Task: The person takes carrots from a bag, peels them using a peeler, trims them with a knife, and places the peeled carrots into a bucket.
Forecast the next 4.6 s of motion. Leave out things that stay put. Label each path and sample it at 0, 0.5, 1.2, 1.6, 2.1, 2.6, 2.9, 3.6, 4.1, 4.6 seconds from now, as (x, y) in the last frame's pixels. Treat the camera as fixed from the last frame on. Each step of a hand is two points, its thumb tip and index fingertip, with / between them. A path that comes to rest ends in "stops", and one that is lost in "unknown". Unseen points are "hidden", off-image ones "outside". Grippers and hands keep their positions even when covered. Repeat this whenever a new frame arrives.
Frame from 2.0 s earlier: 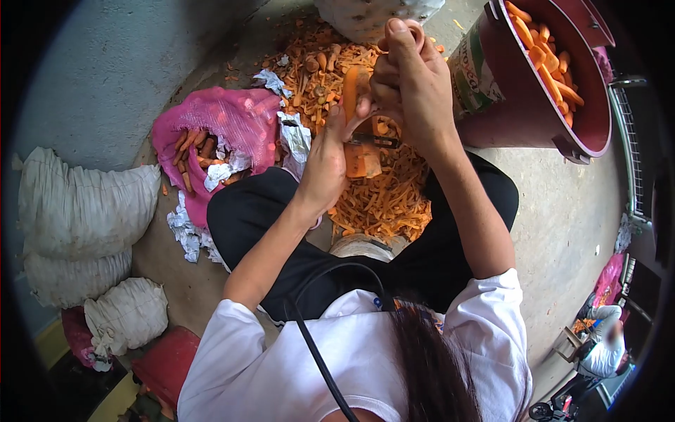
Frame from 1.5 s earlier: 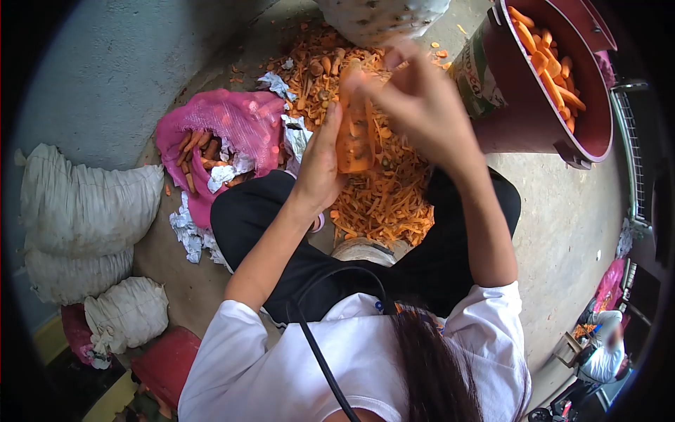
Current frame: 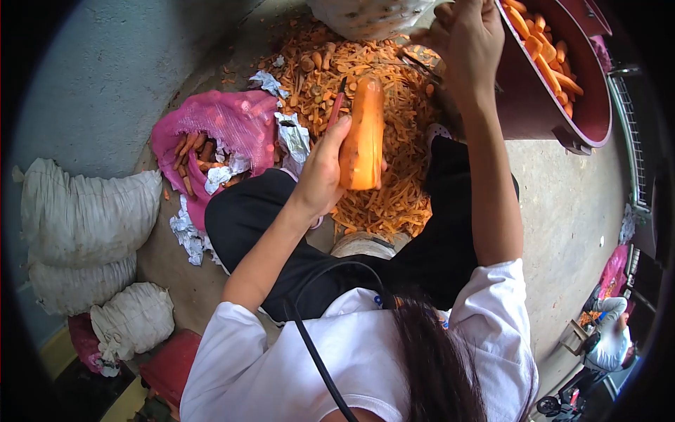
thick peeled carrot: (363, 135) (328, 110) (328, 104) (345, 118) (312, 107) (335, 100) (355, 131) (359, 138) (361, 138) (343, 137)
pink Y-shaped peeler: (424, 51) (396, 59) (335, 124) (358, 112) (373, 86) (335, 125) (405, 53) (410, 46) (441, 48) (409, 86)
left hand: (339, 116)/(379, 123) (300, 91)/(341, 92) (305, 97)/(343, 97) (316, 102)/(355, 106) (281, 97)/(318, 91) (306, 96)/(339, 86) (328, 110)/(369, 120) (334, 115)/(376, 125) (335, 117)/(369, 123) (363, 139)/(348, 117)
right hand: outside (386, 45)/(394, 51) (392, 20)/(371, 40) (436, 0)/(409, 20) (358, 75)/(370, 69) (380, 19)/(368, 35) outside/(453, 5) outside/(453, 0) (488, 3)/(477, 8) (407, 19)/(401, 19)

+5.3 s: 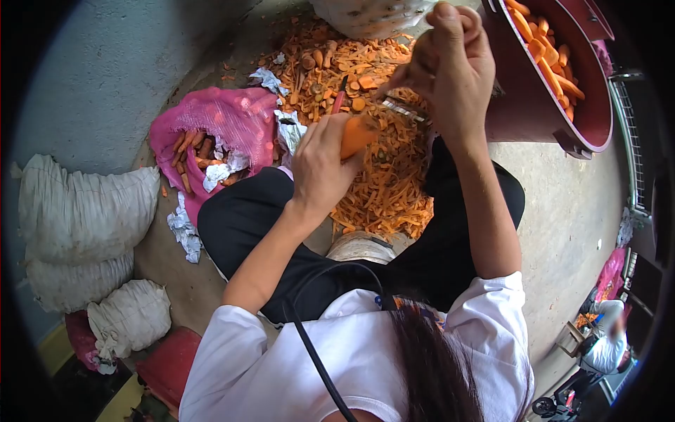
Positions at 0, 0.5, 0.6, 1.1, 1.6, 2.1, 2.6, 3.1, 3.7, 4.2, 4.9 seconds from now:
thick peeled carrot: (354, 137) (342, 134) (330, 129) (347, 132) (335, 136) (298, 124) (308, 154) (331, 154) (336, 188) (336, 192) (325, 180)
pink Y-shaped peeler: (399, 93) (436, 66) (435, 63) (377, 94) (382, 127) (384, 139) stops
red-handled knife: (340, 98) (340, 98) (340, 98) (340, 98) (340, 98) (312, 96) (318, 96) (365, 161) (316, 374) (317, 339) (330, 234)
left hand: (354, 147)/(348, 123) (345, 147)/(328, 124) (353, 140)/(328, 126) (364, 147)/(339, 126) (337, 150)/(314, 132) (303, 131)/(285, 122) (311, 163)/(294, 153) (333, 164)/(321, 147) (333, 200)/(322, 187) (333, 203)/(326, 190) (337, 185)/(324, 174)
right hand: (447, 12)/(437, 21) (489, 17)/(478, 25) (492, 20)/(480, 28) (431, 22)/(419, 33) (433, 65)/(434, 67) (334, 107)/(351, 109) (336, 116)/(350, 110) (384, 146)/(392, 136) (351, 205)/(362, 204) (350, 206)/(364, 207) (343, 179)/(352, 176)

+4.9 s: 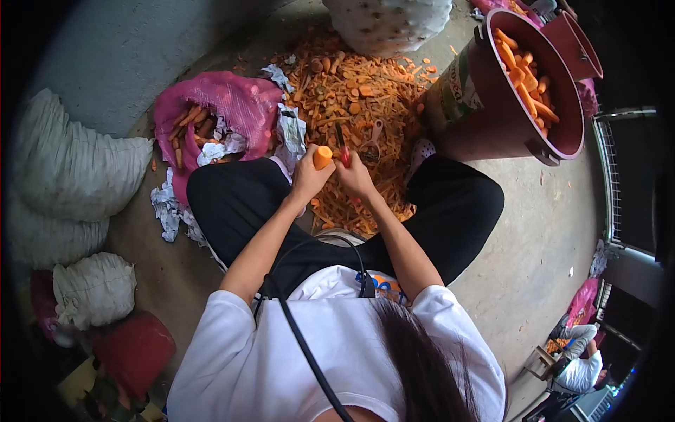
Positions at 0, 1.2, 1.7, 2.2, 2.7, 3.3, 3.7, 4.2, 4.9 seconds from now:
thick peeled carrot: (322, 157) (409, 57) (353, 99) (372, 141) (380, 163) hidden hidden hidden hidden
red-handled knife: (344, 151) (390, 61) (355, 78) (402, 141) (402, 181) (491, 84) (491, 77) (460, 60) (419, 69)
left hand: (332, 162)/(322, 152) (209, 129)/(217, 130) (307, 109)/(327, 115) (357, 177)/(350, 136) (338, 193)/(337, 185) (196, 142)/(197, 142) (195, 122)/(184, 122) (208, 115)/(204, 120) (243, 83)/(237, 87)
right hand: (337, 161)/(344, 162) (429, 40)/(420, 45) (380, 69)/(365, 73) (393, 120)/(380, 122) (397, 134)/(382, 140) (522, 59)/(512, 62) (502, 55)/(494, 60) (461, 53)/(461, 57) (427, 63)/(422, 69)

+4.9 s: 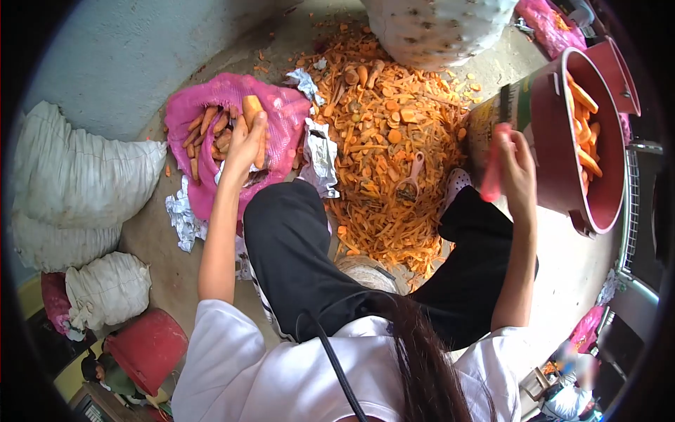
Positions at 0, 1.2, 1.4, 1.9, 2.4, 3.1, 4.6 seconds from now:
red-handled knife: (498, 148) (449, 182) (434, 192) (422, 204) (435, 198) (404, 199) (404, 199)
tapered unpeeled carrot: (255, 127) (379, 173) (385, 174) (387, 175) (346, 149) (317, 165) (326, 170)
left hand: (265, 116)/(257, 115) (400, 167)/(386, 158) (398, 171)/(390, 159) (398, 174)/(393, 165) (364, 156)/(359, 149) (340, 164)/(333, 151) (361, 174)/(352, 162)
right hand: (504, 135)/(494, 134) (431, 167)/(424, 168) (390, 208)/(421, 193) (383, 199)/(412, 196) (400, 156)/(414, 169) (368, 129)/(369, 126) (405, 170)/(407, 170)

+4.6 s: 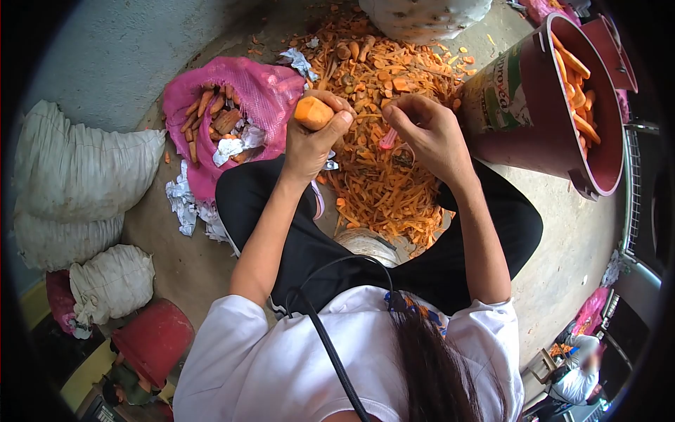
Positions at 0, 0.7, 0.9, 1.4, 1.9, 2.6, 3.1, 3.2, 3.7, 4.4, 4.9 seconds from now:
tapered unpeeled carrot: (313, 115) (324, 120) (336, 127) (339, 127) (319, 120) (318, 120) (314, 121) (313, 122) (323, 126) (333, 131) (318, 127)
left hand: (348, 117)/(338, 106) (352, 118)/(344, 112) (358, 127)/(350, 118) (360, 127)/(352, 121) (354, 120)/(342, 114) (352, 116)/(344, 106) (352, 118)/(344, 111) (352, 119)/(343, 111) (356, 127)/(348, 121) (359, 132)/(351, 126) (355, 127)/(345, 124)
right hand: (390, 111)/(394, 115) (366, 125)/(369, 115) (368, 129)/(374, 120) (367, 124)/(379, 117) (397, 110)/(398, 121) (393, 115)/(392, 107) (389, 117)/(383, 111) (386, 117)/(382, 111) (374, 124)/(374, 114) (371, 129)/(381, 122) (367, 123)/(371, 111)

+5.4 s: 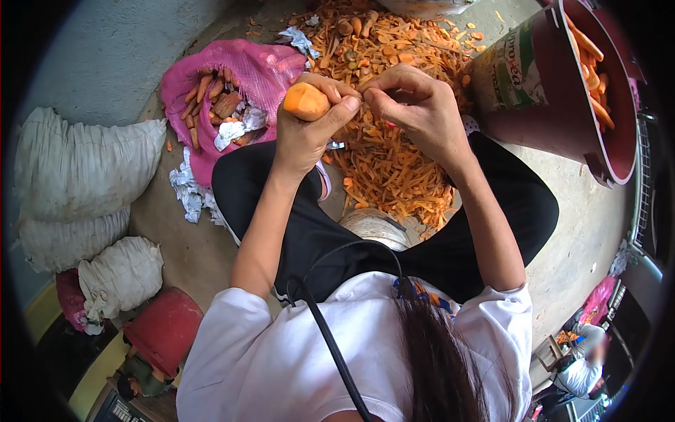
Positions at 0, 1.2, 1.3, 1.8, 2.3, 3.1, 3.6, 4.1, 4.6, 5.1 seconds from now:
red-handled knife: (390, 122) (390, 122) (390, 122) (390, 122) (412, 83) (393, 16) (412, 29) (400, 43) (394, 96) (378, 119)
tapered unpeeled carrot: (307, 103) (317, 105) (318, 105) (333, 110) (326, 101) (297, 112) (303, 110) (303, 111) (296, 105) (294, 104)
left hand: (351, 104)/(336, 95) (357, 106)/(346, 104) (356, 105)/(345, 103) (333, 84)/(341, 89) (327, 76)/(338, 74) (294, 105)/(308, 81) (324, 105)/(314, 85) (327, 95)/(314, 82) (323, 91)/(306, 81) (320, 87)/(301, 78)
right hand: (372, 97)/(372, 93) (372, 97)/(369, 100) (371, 100)/(372, 97) (429, 90)/(435, 103) (405, 95)/(412, 95) (394, 59)/(393, 64) (403, 72)/(398, 73) (392, 76)/(392, 79) (411, 114)/(404, 89) (390, 136)/(385, 107)

